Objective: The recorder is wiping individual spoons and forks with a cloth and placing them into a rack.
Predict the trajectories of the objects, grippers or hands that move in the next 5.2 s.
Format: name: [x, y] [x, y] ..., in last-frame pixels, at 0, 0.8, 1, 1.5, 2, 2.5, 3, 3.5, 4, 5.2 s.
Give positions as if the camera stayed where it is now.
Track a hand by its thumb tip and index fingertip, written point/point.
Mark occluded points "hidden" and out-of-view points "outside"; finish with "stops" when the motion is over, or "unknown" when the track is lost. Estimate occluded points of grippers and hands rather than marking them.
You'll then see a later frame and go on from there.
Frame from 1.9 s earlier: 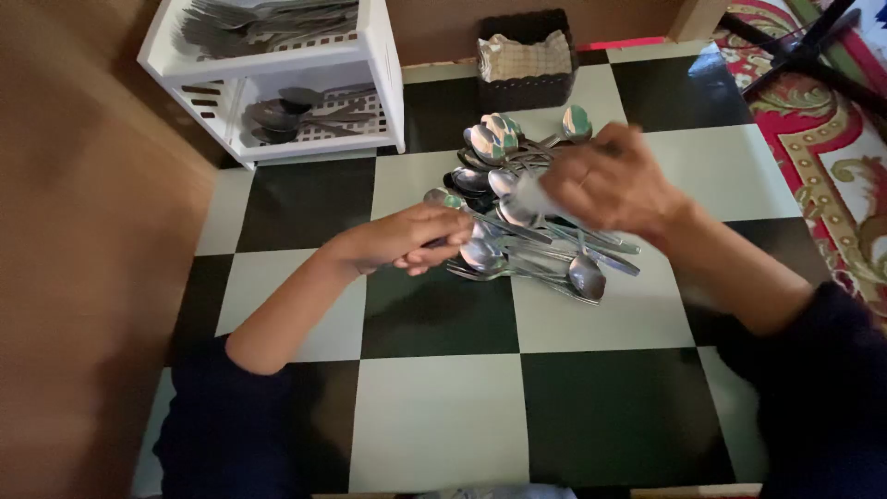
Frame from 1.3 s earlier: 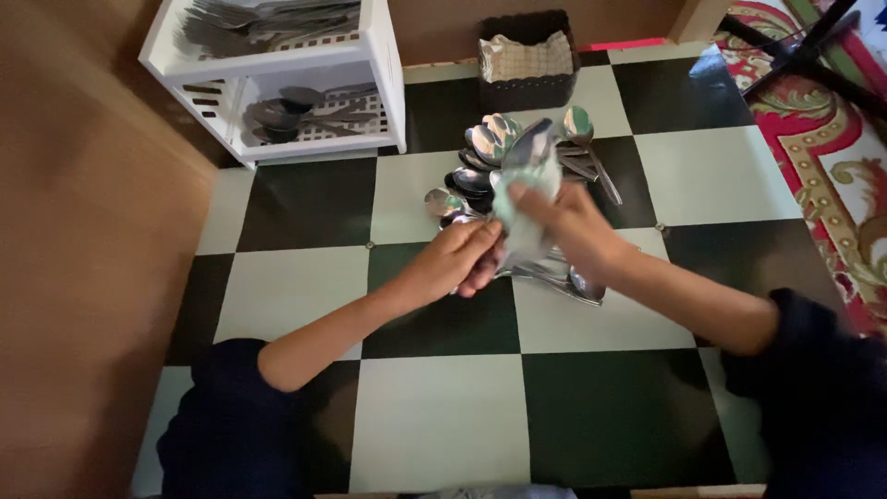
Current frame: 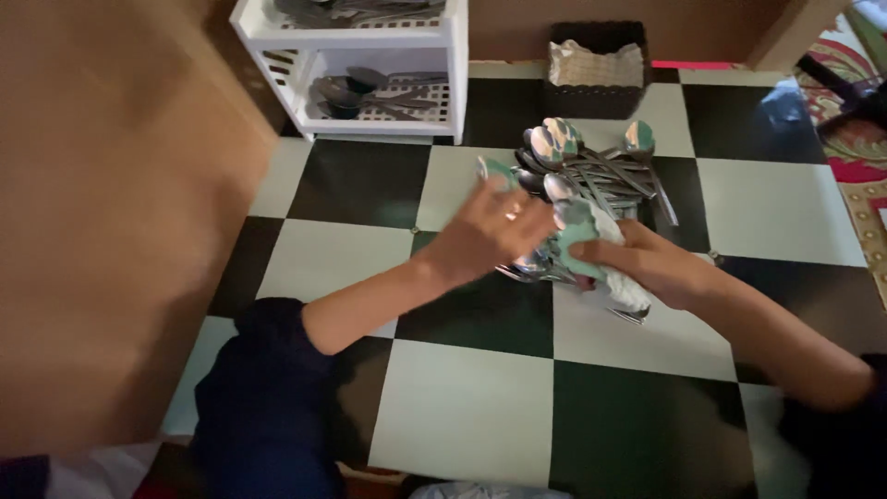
white wiping cloth: [596, 249] [600, 247] [597, 243] [602, 242] [598, 183] [545, 129] [658, 110] [582, 222] [601, 194] [641, 235]
steel spoon: [532, 213] [365, 93] [366, 91] hidden hidden hidden hidden hidden hidden hidden
steel spoon: hidden hidden hidden hidden hidden [573, 169] [591, 150] [550, 232] [552, 234] [574, 222]
left hand: [533, 218]/[541, 215] [373, 108]/[383, 100] [371, 95]/[376, 88] [379, 95]/[381, 97] [493, 184]/[485, 178] [547, 204]/[543, 198] [563, 181]/[574, 167] [556, 217]/[550, 247] [554, 236]/[542, 260] [565, 222]/[557, 216]
right hand: [580, 251]/[574, 261] [584, 244]/[587, 260] [578, 244]/[586, 265] [580, 241]/[591, 261] [613, 206]/[609, 171] [547, 160]/[549, 121] [616, 122]/[648, 95] [605, 222]/[600, 208] [606, 234]/[593, 216] [616, 238]/[627, 209]

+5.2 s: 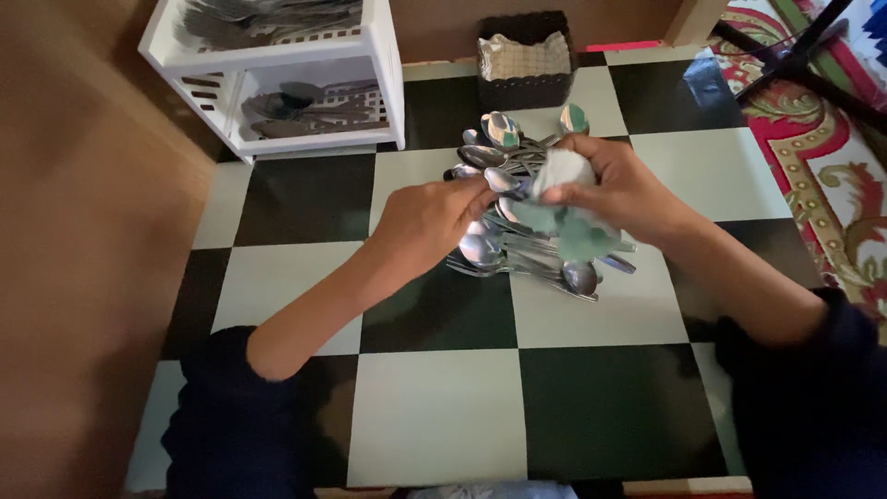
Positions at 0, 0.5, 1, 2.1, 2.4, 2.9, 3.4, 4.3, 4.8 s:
white wiping cloth: [568, 201] [567, 212] [526, 165] [516, 248] [529, 218] [540, 178] [561, 178] [558, 171] [553, 176]
steel spoon: [502, 197] [508, 218] [485, 230] [495, 213] [491, 205] [509, 207] [519, 215] [510, 202] [515, 205]
left hand: [492, 197]/[487, 194] [506, 221]/[501, 235] [496, 218]/[490, 242] [469, 226]/[480, 215] [481, 207]/[479, 210] [495, 213]/[508, 236] [506, 227]/[511, 249] [497, 214]/[504, 232] [502, 218]/[508, 243]
right hand: [545, 207]/[553, 178] [546, 167]/[540, 183] [512, 235]/[496, 199] [532, 232]/[507, 213] [536, 204]/[519, 181] [560, 159]/[543, 152] [563, 153]/[565, 179] [560, 159]/[560, 164] [561, 158]/[549, 163]

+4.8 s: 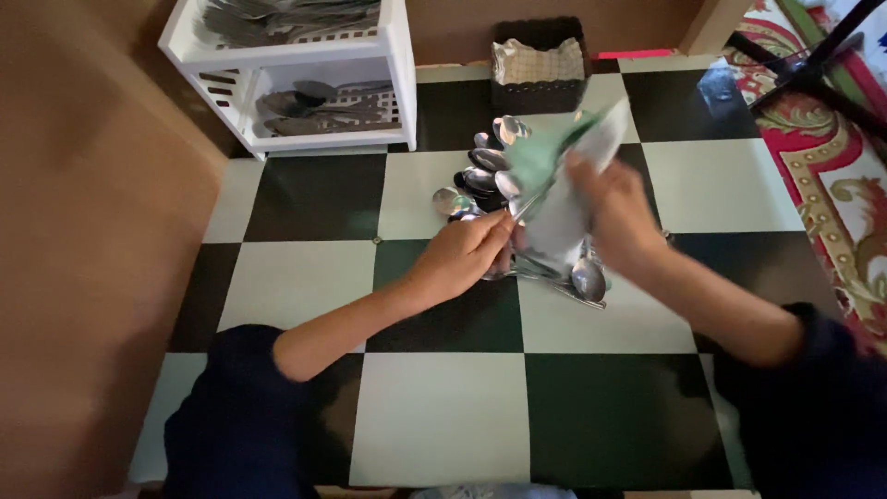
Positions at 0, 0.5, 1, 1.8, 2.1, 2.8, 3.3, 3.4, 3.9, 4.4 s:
white wiping cloth: [563, 180] [535, 211] [518, 247] [541, 186] [534, 177] [520, 205] [549, 204] [554, 225] [562, 224] [530, 228]
steel spoon: [524, 208] [536, 177] [496, 205] [487, 245] [482, 238] [494, 245] [497, 230] [497, 230] [507, 233] [500, 248]
left hand: [511, 220]/[515, 245] [524, 240]/[530, 268] [490, 200]/[505, 207] [494, 228]/[485, 248] [496, 219]/[485, 248] [503, 239]/[497, 257] [500, 231]/[495, 244] [501, 227]/[497, 243] [512, 244]/[496, 242] [505, 249]/[493, 253]
right hand: [571, 162]/[559, 167] [532, 210]/[526, 229] [516, 237]/[511, 258] [536, 233]/[514, 211] [565, 210]/[537, 190] [535, 234]/[523, 217] [548, 207]/[553, 192] [564, 184]/[577, 161] [544, 207]/[544, 204] [521, 269]/[514, 203]

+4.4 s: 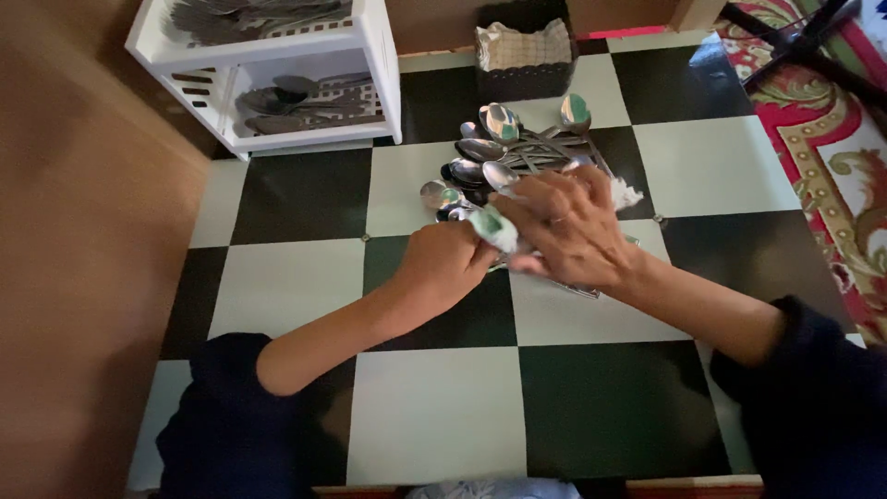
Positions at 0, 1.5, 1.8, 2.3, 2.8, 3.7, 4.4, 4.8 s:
white wiping cloth: [520, 222] [533, 174] [511, 188] [574, 166] [577, 161] [540, 246] [567, 270] [581, 258]
steel spoon: [491, 243] [490, 222] [483, 227] [500, 195] [507, 186] [507, 177] [485, 223] [449, 208]
left hand: [495, 244]/[484, 249] [484, 218]/[485, 242] [485, 218]/[460, 242] [489, 216]/[473, 250] [492, 213]/[481, 259] [514, 249]/[501, 280] [479, 230]/[495, 213] [459, 212]/[470, 200]
right hand: [512, 264]/[502, 197] [541, 184]/[544, 190] [542, 197]/[516, 195] [566, 148]/[571, 132] [613, 120]/[574, 122] [523, 214]/[514, 222] [538, 222]/[528, 237] [572, 260]/[547, 232]

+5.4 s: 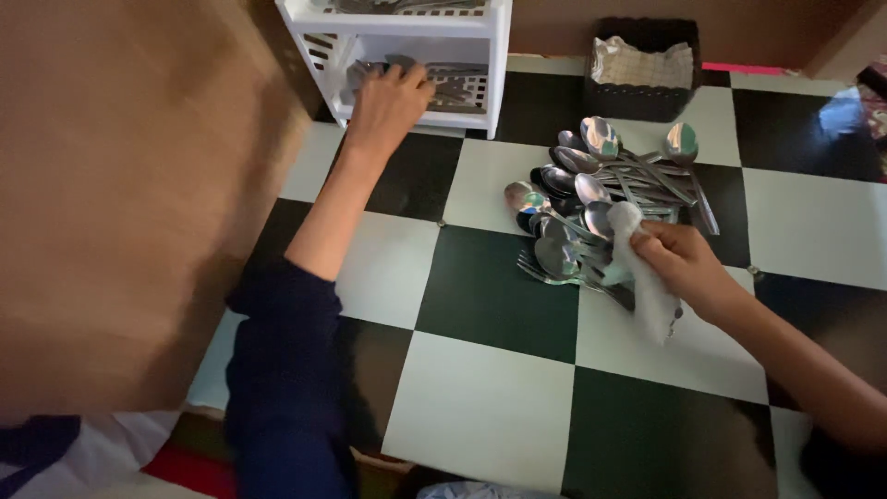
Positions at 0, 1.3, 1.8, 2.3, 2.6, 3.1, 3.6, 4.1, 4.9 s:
white wiping cloth: [642, 270] [644, 167] [636, 164] [607, 218] [640, 226] [625, 182] [613, 184] [660, 194] [633, 232]
steel spoon: hidden hidden [628, 176] [593, 205] [574, 229] [580, 249] [577, 241] [575, 230] [590, 221]
left hand: [415, 100]/[419, 91] [595, 201]/[588, 196] [606, 213]/[601, 206] [588, 196]/[600, 215] [580, 205]/[598, 234] [596, 243]/[562, 282] [588, 237]/[557, 267] [586, 221]/[550, 259] [580, 224]/[577, 240]
right hand: [638, 240]/[624, 252] [640, 184]/[642, 147] [645, 178]/[653, 166] [597, 224]/[618, 200] [650, 197]/[661, 178] [635, 211]/[640, 193] [631, 226]/[624, 205] [674, 191]/[668, 171] [652, 185]/[641, 195]

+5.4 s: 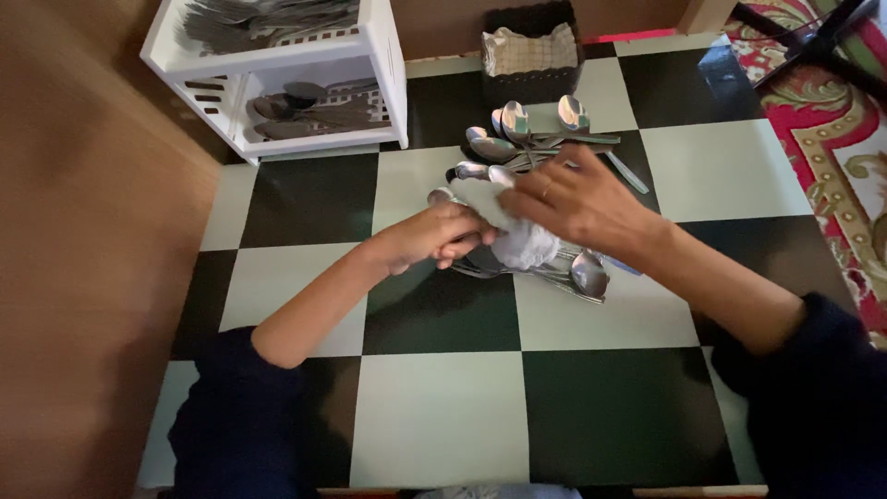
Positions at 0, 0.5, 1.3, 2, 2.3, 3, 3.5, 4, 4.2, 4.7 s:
white wiping cloth: [510, 225] [524, 218] [538, 192] [532, 141] [547, 133] [558, 127] [542, 144] [510, 164] [501, 169] [569, 93]
steel spoon: [485, 229] [496, 208] [490, 184] [500, 198] [515, 211] [525, 208] [515, 211] [508, 206] [504, 205] [506, 180]
left hand: [483, 218]/[482, 244] [488, 214]/[481, 229] [475, 194]/[469, 214] [492, 213]/[507, 207] [509, 237]/[515, 224] [510, 240]/[518, 244] [510, 229]/[512, 240] [512, 228]/[523, 255] [514, 232]/[519, 258] [500, 223]/[495, 255]
right hand: [533, 208]/[505, 192] [545, 200]/[528, 179] [559, 155]/[550, 164] [551, 169]/[529, 187] [551, 157]/[536, 163] [572, 131]/[564, 149] [527, 180]/[512, 196] [514, 202]/[510, 236] [515, 209]/[516, 243] [599, 137]/[583, 88]

